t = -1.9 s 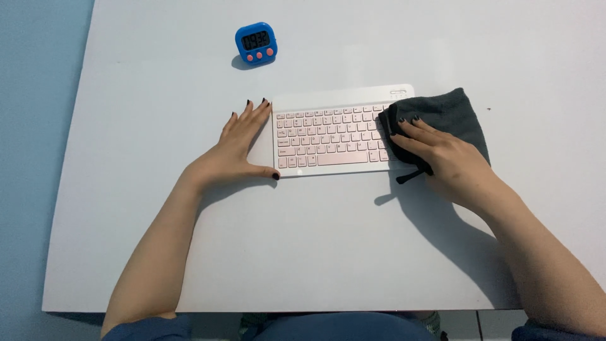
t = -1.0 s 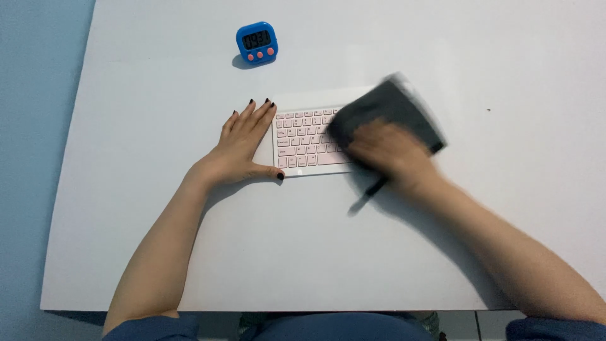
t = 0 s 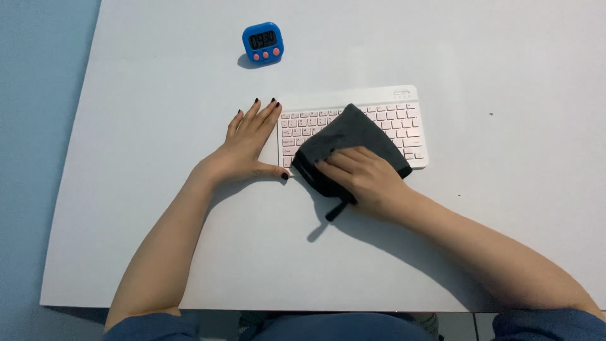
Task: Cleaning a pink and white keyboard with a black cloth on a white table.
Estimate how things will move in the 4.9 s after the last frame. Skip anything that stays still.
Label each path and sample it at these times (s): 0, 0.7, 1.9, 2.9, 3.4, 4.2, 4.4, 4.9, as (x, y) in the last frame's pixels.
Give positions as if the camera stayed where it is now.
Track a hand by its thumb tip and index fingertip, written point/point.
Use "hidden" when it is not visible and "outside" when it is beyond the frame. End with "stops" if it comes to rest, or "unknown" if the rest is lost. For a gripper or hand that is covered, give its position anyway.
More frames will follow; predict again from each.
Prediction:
black cloth: (350, 154) (331, 104) (434, 169) (422, 126) (363, 96) (388, 113) (328, 118) (419, 117)
right hand: (336, 184)/(317, 168) (312, 120)/(290, 99) (402, 188)/(386, 158) (393, 145)/(383, 108) (330, 112)/(322, 77) (360, 110)/(360, 86) (304, 126)/(296, 101) (397, 122)/(391, 97)

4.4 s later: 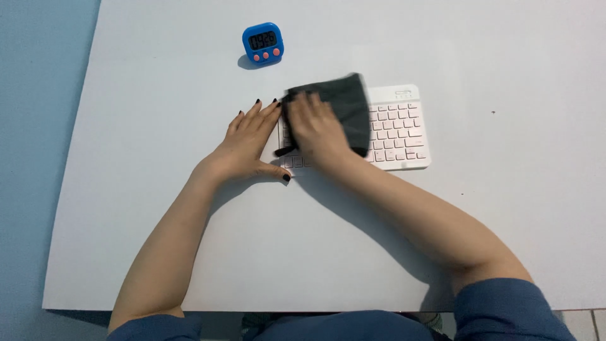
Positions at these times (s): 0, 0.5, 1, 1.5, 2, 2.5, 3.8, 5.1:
pink and white keyboard: (352, 130) (352, 130) (352, 130) (373, 156) (377, 163) (376, 164) (371, 166) (377, 162)
black cloth: (328, 117) (419, 116) (402, 117) (424, 115) (429, 118) (354, 166) (399, 129) (381, 133)
left hand: (288, 186)/(278, 108) (289, 187)/(276, 109) (290, 189)/(276, 110) (336, 241)/(301, 172) (336, 191)/(324, 169) (321, 161)/(330, 163) (345, 265)/(321, 211) (325, 310)/(340, 238)
right hand: (304, 125)/(296, 100) (397, 120)/(391, 96) (362, 151)/(370, 100) (436, 157)/(411, 133) (385, 139)/(390, 129) (325, 205)/(325, 187) (378, 149)/(364, 137) (352, 164)/(344, 159)

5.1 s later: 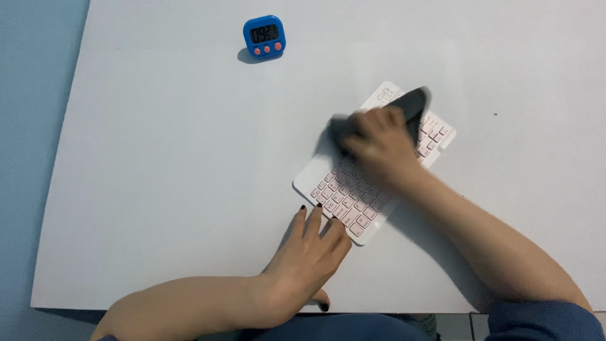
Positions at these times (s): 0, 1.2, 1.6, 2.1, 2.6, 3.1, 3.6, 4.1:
black cloth: (382, 126) (392, 124) (416, 118) (438, 108) (434, 106) (390, 119) (371, 141) (390, 135)
left hand: (324, 308)/(339, 235) (315, 307)/(336, 233) (316, 308)/(339, 233) (317, 308)/(338, 232) (317, 311)/(336, 232) (316, 312)/(339, 236) (315, 311)/(336, 235) (335, 321)/(336, 235)
right hand: (351, 158)/(343, 153) (358, 159)/(350, 160) (387, 141)/(379, 144) (398, 125)/(389, 129) (400, 110)/(396, 108) (372, 131)/(361, 131) (351, 153)/(344, 155) (370, 157)/(357, 154)

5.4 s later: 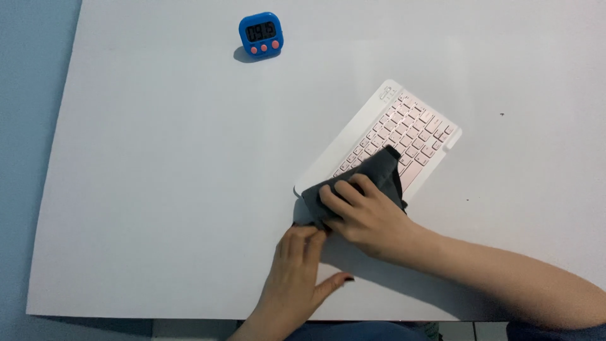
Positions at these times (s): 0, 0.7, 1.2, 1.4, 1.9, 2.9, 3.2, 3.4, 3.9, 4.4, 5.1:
black cloth: (358, 189) (357, 200) (360, 209) (363, 208) (388, 223) (421, 218) (424, 220) (424, 221) (412, 229) (437, 216) (470, 190)
left hand: (349, 277)/(323, 235) (322, 244)/(295, 200) (327, 250)/(305, 196) (327, 247)/(305, 200) (328, 245)/(302, 198) (327, 246)/(302, 201) (328, 244)/(301, 199) (331, 245)/(309, 199) (355, 293)/(354, 252) (357, 295)/(360, 252) (361, 298)/(360, 250)
right hand: (336, 230)/(334, 222) (337, 238)/(335, 228) (339, 248)/(338, 239) (340, 244)/(339, 235) (359, 262)/(356, 250) (388, 246)/(388, 241) (392, 249)/(389, 245) (398, 243)/(390, 238) (392, 257)/(390, 252) (409, 246)/(411, 250) (429, 210)/(430, 211)

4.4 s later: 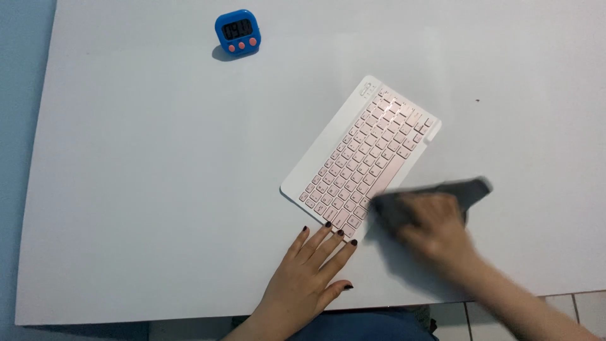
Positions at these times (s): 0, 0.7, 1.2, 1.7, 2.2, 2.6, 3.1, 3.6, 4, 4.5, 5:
pink and white keyboard: (360, 158) (360, 158) (360, 158) (360, 158) (360, 158) (356, 165) (348, 172) (342, 178) stops
black cloth: (426, 206) (458, 178) (473, 169) (496, 143) (484, 140) (490, 132) (476, 133) (456, 142) (462, 135) (455, 141) (459, 135)
left hand: (351, 290)/(352, 247) (355, 293)/(352, 245) (356, 293)/(354, 246) (352, 293)/(352, 248) (352, 292)/(352, 245) (352, 293)/(351, 249) (348, 284)/(343, 263) (351, 276)/(343, 239) (351, 267)/(329, 219) stops
right hand: (400, 238)/(403, 241) (419, 200)/(420, 201) (442, 175)/(430, 167) (458, 155)/(449, 153) (456, 152)/(443, 147) (462, 140)/(441, 131) (452, 141)/(428, 130) (434, 149)/(413, 142) (435, 144)/(415, 137) (430, 148)/(414, 141) (430, 147)/(416, 138)

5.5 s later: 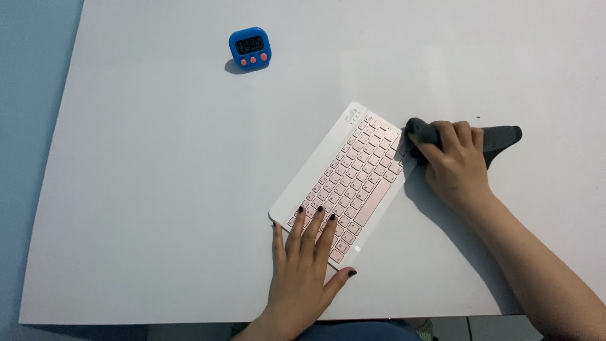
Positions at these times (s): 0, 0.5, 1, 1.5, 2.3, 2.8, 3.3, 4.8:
black cloth: (460, 143) (452, 150) (451, 152) (462, 146) (460, 148) (457, 152) (456, 153) (418, 108)
right hand: (434, 156)/(417, 147) (428, 160)/(412, 152) (427, 165)/(410, 157) (433, 155)/(420, 150) (436, 161)/(414, 150) (429, 162)/(413, 151) (431, 161)/(412, 151) (397, 121)/(375, 112)

